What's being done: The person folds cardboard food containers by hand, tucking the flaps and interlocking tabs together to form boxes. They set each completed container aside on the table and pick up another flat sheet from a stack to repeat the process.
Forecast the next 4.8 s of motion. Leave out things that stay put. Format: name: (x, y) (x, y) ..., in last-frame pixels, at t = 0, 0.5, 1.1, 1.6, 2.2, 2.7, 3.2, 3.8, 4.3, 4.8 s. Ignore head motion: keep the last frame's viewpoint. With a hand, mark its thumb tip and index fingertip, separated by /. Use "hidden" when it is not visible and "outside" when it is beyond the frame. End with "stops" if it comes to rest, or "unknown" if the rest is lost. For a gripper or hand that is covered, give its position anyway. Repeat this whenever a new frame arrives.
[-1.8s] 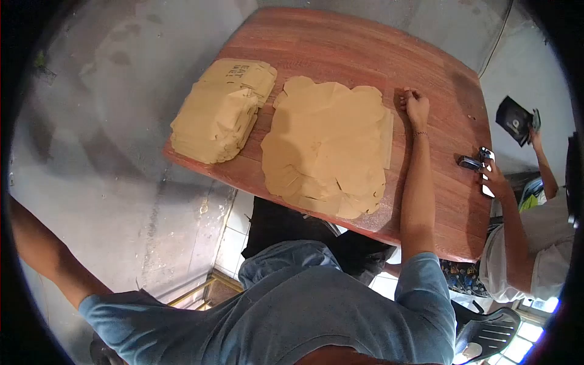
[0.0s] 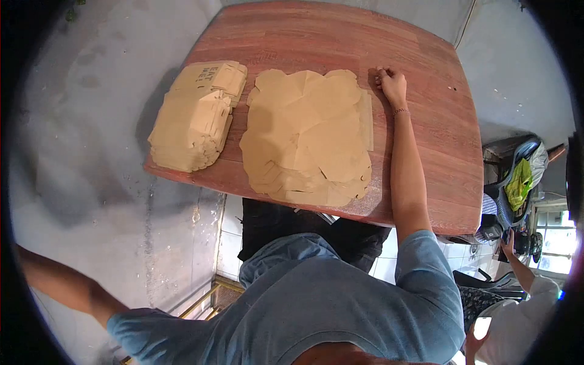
brown cardboard food container: (307, 130) (307, 130) (310, 130) (312, 137) (320, 131) (330, 96) (329, 110) (336, 108) (333, 101) (337, 101)
stack of plain flat cardboard sheets: (307, 139) (307, 139) (309, 137) (310, 141) (323, 139) stops
right hand: (380, 68)/(379, 70) (375, 67)/(376, 69) (350, 73)/(351, 74) (350, 74)/(351, 77) (362, 73)/(363, 74) (411, 73)/(385, 71) (377, 105)/(371, 93) (385, 107)/(379, 86) (389, 98)/(364, 79) (375, 107)/(363, 94)

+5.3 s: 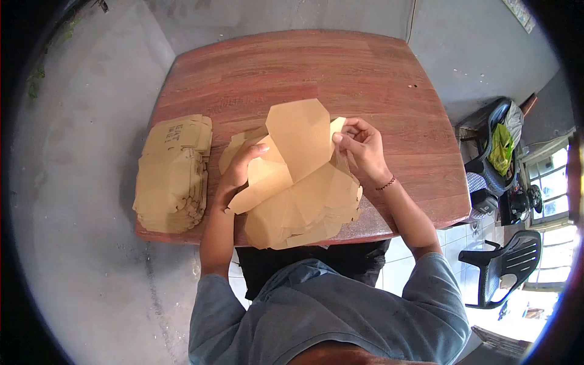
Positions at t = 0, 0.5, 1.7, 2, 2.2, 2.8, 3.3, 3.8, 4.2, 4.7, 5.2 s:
brown cardboard food container: (294, 153) (309, 129) (307, 123) (313, 121) (321, 125) (320, 132) (316, 131) (319, 134) (319, 138) (320, 142) (325, 135)
left hand: (261, 146)/(282, 142) (272, 156)/(274, 144) (305, 171)/(300, 163) (303, 162)/(296, 157) (304, 157)/(302, 146) (309, 153)/(303, 135) (306, 157)/(296, 148) (305, 157)/(301, 146) (310, 159)/(301, 134) (307, 177)/(302, 150) (308, 182)/(294, 173)
right hand: (335, 135)/(336, 126) (356, 127)/(359, 127) (326, 152)/(330, 122) (324, 159)/(324, 146) (321, 158)/(323, 153) (324, 149)/(320, 144) (320, 153)/(317, 152) (325, 152)/(323, 147) (324, 165)/(318, 158) (327, 177)/(322, 171) (333, 178)/(321, 172)

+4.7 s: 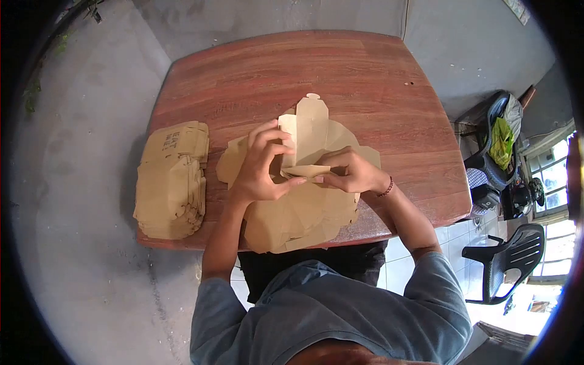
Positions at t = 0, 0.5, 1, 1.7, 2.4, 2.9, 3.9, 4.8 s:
brown cardboard food container: (313, 146) (318, 139) (296, 142) (299, 145) (302, 147) (305, 145) (300, 129) (313, 134)
left hand: (302, 181)/(295, 154) (302, 186)/(289, 178) (280, 159)/(276, 141) (296, 167)/(294, 148) (305, 172)/(294, 161) (306, 170)/(297, 161) (300, 166)/(304, 161) (301, 165)/(284, 137)
right hand: (322, 180)/(316, 175) (328, 181)/(315, 176) (359, 148)/(352, 132) (318, 167)/(315, 157) (323, 169)/(324, 165) (320, 170)/(320, 167) (327, 166)/(326, 159) (316, 173)/(313, 163)

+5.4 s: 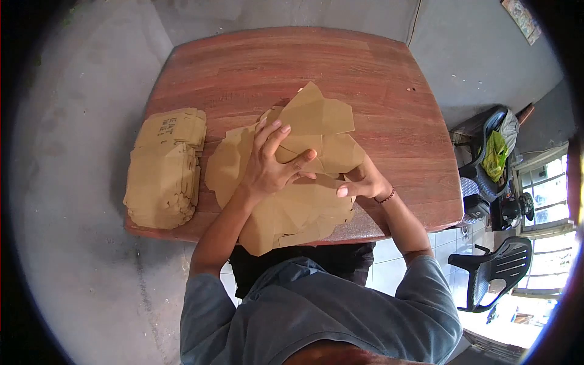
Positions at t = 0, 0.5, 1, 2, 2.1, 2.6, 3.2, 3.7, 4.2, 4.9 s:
brown cardboard food container: (315, 132) (317, 133) (321, 137) (291, 121) (303, 134) (301, 123) (291, 139) (295, 137) (299, 134) (297, 130)
left hand: (314, 175)/(319, 156) (315, 174)/(323, 152) (316, 179)/(328, 164) (230, 110)/(250, 104) (251, 113)/(266, 109) (289, 137)/(267, 101) (278, 153)/(282, 141) (291, 158)/(292, 151) (293, 162)/(291, 157) (294, 162)/(292, 159)
right hand: (335, 190)/(322, 150) (341, 194)/(321, 157) (348, 207)/(323, 152) (326, 162)/(349, 104) (323, 164)/(346, 106) (335, 135)/(349, 115) (314, 186)/(311, 154) (312, 176)/(310, 161) (314, 170)/(319, 162) (319, 158)/(325, 144)

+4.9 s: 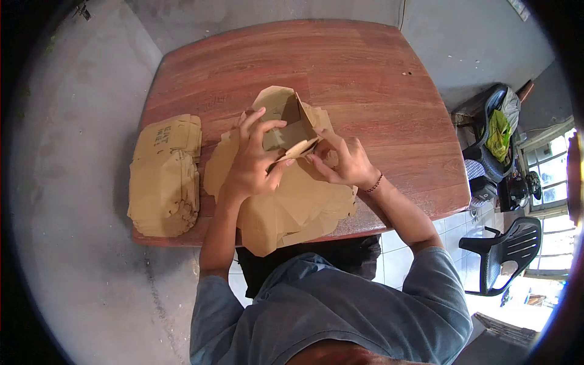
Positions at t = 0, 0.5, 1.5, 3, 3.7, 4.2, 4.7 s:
brown cardboard food container: (287, 128) (305, 134) (312, 126) (313, 143) (310, 138) (302, 132) (319, 163)
left hand: (288, 161)/(286, 158) (286, 154)/(291, 159) (297, 155)/(277, 110) (295, 151)/(300, 135) (302, 164)/(309, 135) (293, 163)/(298, 139) (315, 189)/(319, 165)
right hand: (313, 154)/(317, 139) (329, 165)/(320, 152) (319, 141)/(320, 137) (312, 165)/(316, 158) (311, 157)/(313, 153) (357, 135)/(341, 125) (341, 164)/(325, 154)

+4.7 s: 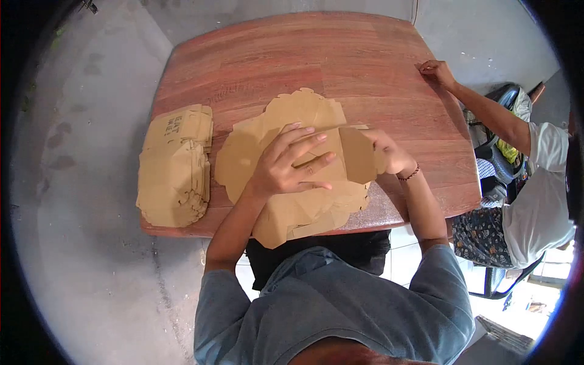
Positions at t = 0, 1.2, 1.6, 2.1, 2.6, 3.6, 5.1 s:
brown cardboard food container: (333, 155) (328, 154) (291, 133) (196, 106) (238, 107) (243, 117) (249, 85)
left hand: (328, 181)/(332, 157) (331, 186)/(324, 144) (294, 171)/(270, 121) (151, 133)/(175, 103) (183, 122)/(207, 92) (250, 174)/(238, 144) (236, 83)/(232, 64)
right hand: (355, 157)/(339, 146) (346, 164)/(344, 135) (342, 82)/(291, 94) (280, 178)/(247, 109) (255, 192)/(249, 65) (277, 175)/(258, 51) (276, 97)/(286, 22)

